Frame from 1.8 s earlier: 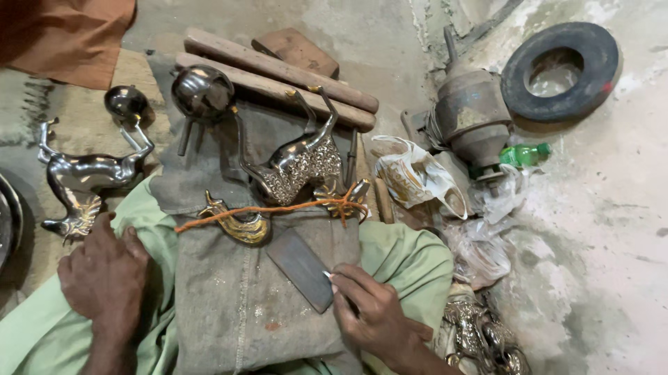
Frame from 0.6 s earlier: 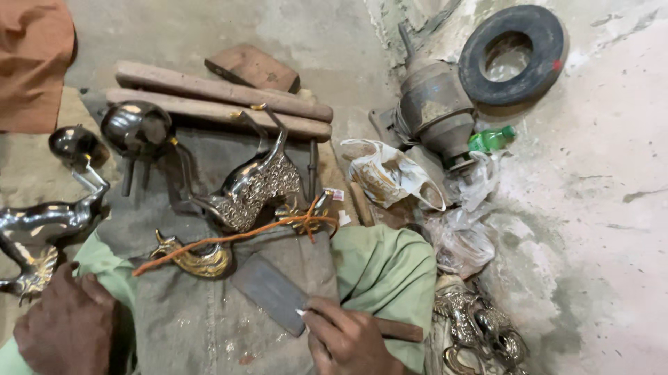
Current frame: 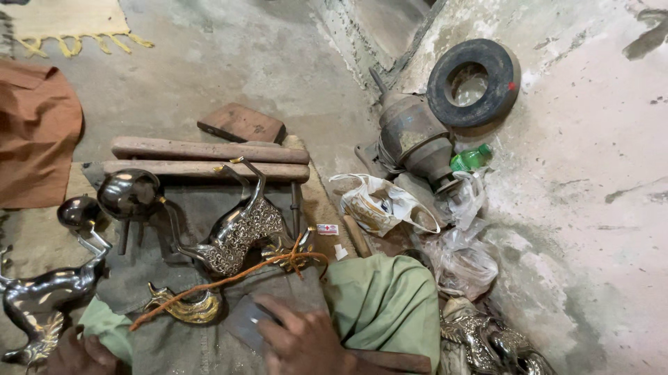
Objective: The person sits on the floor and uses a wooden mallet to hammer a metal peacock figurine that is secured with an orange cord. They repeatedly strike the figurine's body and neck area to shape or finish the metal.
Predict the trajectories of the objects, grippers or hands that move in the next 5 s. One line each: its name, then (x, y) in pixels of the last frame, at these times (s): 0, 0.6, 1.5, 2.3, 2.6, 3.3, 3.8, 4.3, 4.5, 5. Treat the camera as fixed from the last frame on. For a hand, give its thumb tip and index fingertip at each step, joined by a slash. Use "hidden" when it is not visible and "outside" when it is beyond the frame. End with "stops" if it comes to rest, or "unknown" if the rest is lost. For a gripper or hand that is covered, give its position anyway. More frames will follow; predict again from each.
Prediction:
small dark engraving chisel: (266, 344) (292, 359) (316, 366) (306, 361) (271, 337) (280, 349) (262, 336) (294, 360) (286, 357) (266, 334)
left hand: (85, 304)/(68, 294) (93, 318)/(75, 319) (92, 316)/(78, 316) (89, 317)/(71, 315) stops
right hand: (285, 349)/(281, 334) (299, 362)/(290, 342) (302, 358)/(292, 344) (295, 358)/(286, 345) (276, 345)/(269, 334) (278, 352)/(271, 340) (273, 346)/(265, 335) (289, 360)/(279, 346) (285, 357)/(274, 345) (276, 344)/(266, 332)

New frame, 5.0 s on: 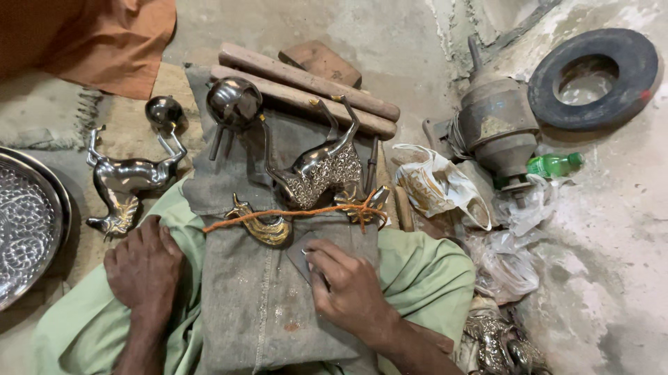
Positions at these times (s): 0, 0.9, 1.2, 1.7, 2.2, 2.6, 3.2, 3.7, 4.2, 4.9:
small dark engraving chisel: (320, 274) (334, 287) (325, 275) (335, 285) (361, 316) (366, 314) (326, 268) (340, 293) (358, 309) (361, 308)
left hand: (165, 216)/(153, 211) (165, 217)/(154, 210) (165, 215)/(152, 205) (165, 212)/(152, 201) (165, 212)/(154, 202) (167, 212)/(154, 200) (165, 212)/(153, 202) (167, 211)/(155, 204) (166, 210)/(153, 198) (164, 208)/(150, 193)
right hand: (327, 286)/(321, 272) (336, 290)/(330, 280) (333, 285)/(327, 274) (335, 288)/(328, 276) (344, 297)/(337, 285) (347, 295)/(341, 286) (330, 276)/(325, 267) (338, 291)/(330, 282) (342, 292)/(334, 282) (345, 296)/(338, 284)

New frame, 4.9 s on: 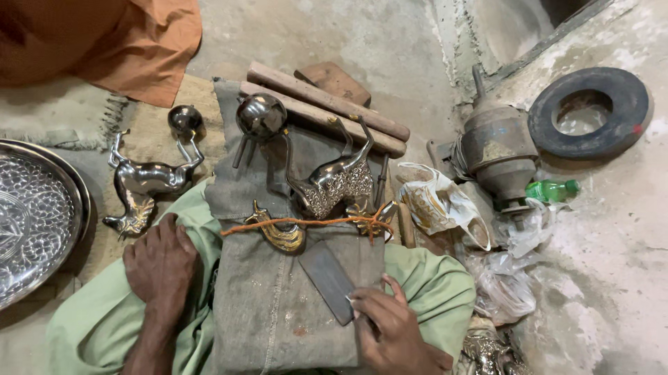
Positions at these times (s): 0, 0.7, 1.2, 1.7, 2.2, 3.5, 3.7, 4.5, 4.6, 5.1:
gray rectangular sharpening stone: (329, 281) (329, 281) (329, 281) (329, 281) (329, 281) outside outside hidden hidden hidden
small dark engraving chisel: (366, 319) (351, 300) (360, 309) (335, 279) (364, 315) (393, 193) (395, 191) (431, 249) (418, 217) (396, 227)
knotted orange cord: (309, 222) (309, 222) (309, 222) (309, 222) (309, 222) (297, 195) (300, 196) (340, 232) (320, 190) (346, 153)
engraved metal horse figurine on a ball: (336, 184) (336, 184) (336, 184) (336, 184) (336, 184) (336, 184) (336, 184) (336, 184) (336, 184) (340, 238)
left hand: (184, 211)/(171, 197) (185, 212)/(172, 201) (185, 211)/(172, 199) (187, 209)/(175, 202) (187, 206)/(173, 193) outside outside (276, 239)/(270, 232) (260, 184)/(251, 179) (322, 177)/(304, 182)
right hand: (352, 306)/(345, 294) (346, 296)/(340, 287) (349, 297)/(342, 287) (342, 291)/(335, 280) (344, 293)/(337, 281) (376, 187)/(369, 182) (373, 190)/(368, 193) (404, 243)/(406, 230) (394, 209)/(397, 199) (385, 204)/(380, 219)

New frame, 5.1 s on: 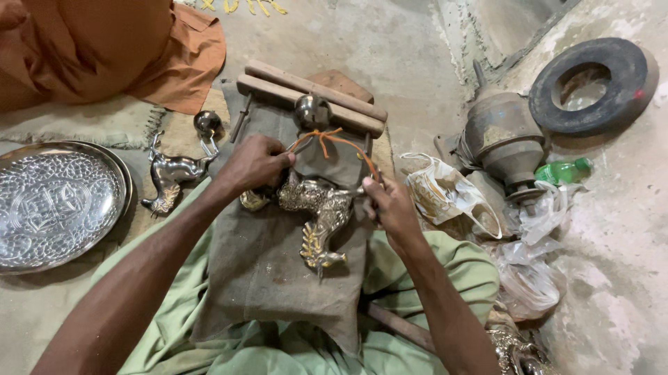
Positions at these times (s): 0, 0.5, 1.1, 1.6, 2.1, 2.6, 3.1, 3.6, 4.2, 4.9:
small dark engraving chisel: (377, 198) (377, 212) (404, 258) (392, 226) (369, 216) (370, 216) (386, 218) (378, 224) (384, 241) (216, 244)
knotted orange cord: (334, 138) (330, 157) (305, 204) (300, 210) (295, 206) (296, 204) (299, 206) (304, 207) (296, 205) (296, 205)
engraved metal horse figurine on a ball: (315, 200) (298, 211) (297, 249) stops
left hand: (305, 153)/(292, 160) (288, 160)/(277, 167) (227, 172)/(223, 168) (254, 223)/(254, 223) (251, 204)/(247, 199) (272, 194)/(280, 200) (189, 198)/(190, 180) (257, 195)/(257, 171) (272, 213)/(273, 181) (228, 261)/(226, 235)
right hand: (364, 176)/(362, 192) (364, 201)/(361, 218) (390, 241)/(385, 240) (375, 233)/(375, 231) (349, 231)/(352, 226) (354, 222)/(353, 225) (364, 213)/(363, 202) (358, 225)/(360, 212) (375, 245)/(368, 190) (393, 327)/(403, 304)

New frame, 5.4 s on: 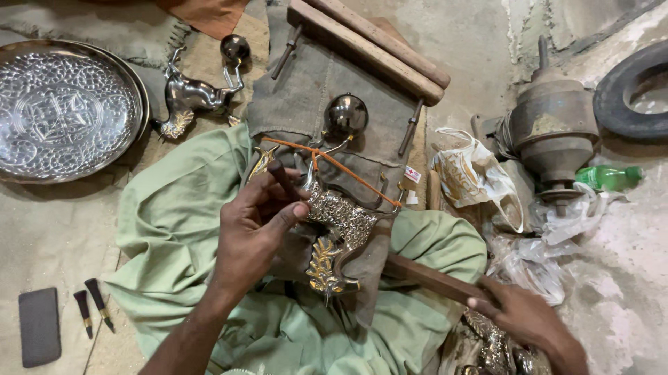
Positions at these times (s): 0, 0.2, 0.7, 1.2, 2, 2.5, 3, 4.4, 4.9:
small dark engraving chisel: (287, 184) (321, 188) (358, 202) (340, 180) (353, 215) (348, 214) (348, 216) (354, 207) (354, 206)
wooden stick mallet: (440, 283) (512, 248) (499, 211) (448, 210) (435, 206) (398, 189) (384, 187) (465, 117) (475, 121)
left hand: (301, 208)/(296, 176) (329, 213)/(331, 175) (346, 224)/(373, 196) (340, 202)/(350, 164) (346, 235)/(359, 207) (340, 232)/(359, 200) (344, 232)/(348, 215) (341, 227)/(360, 194) (343, 225)/(365, 194)
right hand: (471, 301)/(483, 295) (524, 296)/(546, 275) (455, 260)/(468, 262) (444, 249)/(462, 228) (443, 249)/(457, 213) (437, 234)/(438, 190) (442, 216)/(428, 167) (430, 204)/(445, 160) (430, 209)/(445, 159)

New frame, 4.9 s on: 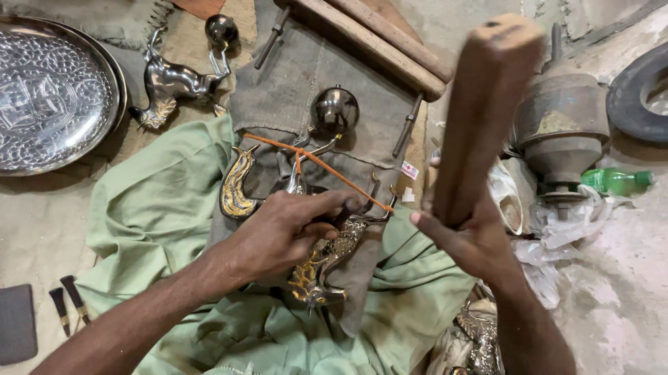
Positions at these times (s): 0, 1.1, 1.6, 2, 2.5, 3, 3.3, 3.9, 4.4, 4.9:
small dark engraving chisel: (343, 211) (348, 216) (353, 220) (343, 230) (326, 184) (358, 225) (365, 225) (369, 224) (363, 228) (370, 232)
wooden stick mallet: (479, 123) (405, 203) (429, 222) (417, 241) (487, 262) (448, 253) (498, 250) (498, 266) (436, 247) (506, 264)
left hand: (330, 232)/(355, 199) (314, 234)/(353, 209) (315, 238)/(360, 211) (329, 243)/(346, 225) (322, 203)/(341, 171) (334, 241)/(367, 216) (314, 234)/(370, 210) (321, 232)/(379, 209) (327, 225)/(384, 216) (336, 231)/(387, 230)
right hand: (426, 216)/(445, 162) (453, 251)/(445, 197) (458, 267)/(458, 211) (465, 278)/(466, 227) (452, 299)/(486, 275) (439, 289)/(468, 265) (456, 271)/(485, 264) (462, 278)/(498, 271) (449, 279)/(473, 262) (453, 271)/(466, 269)

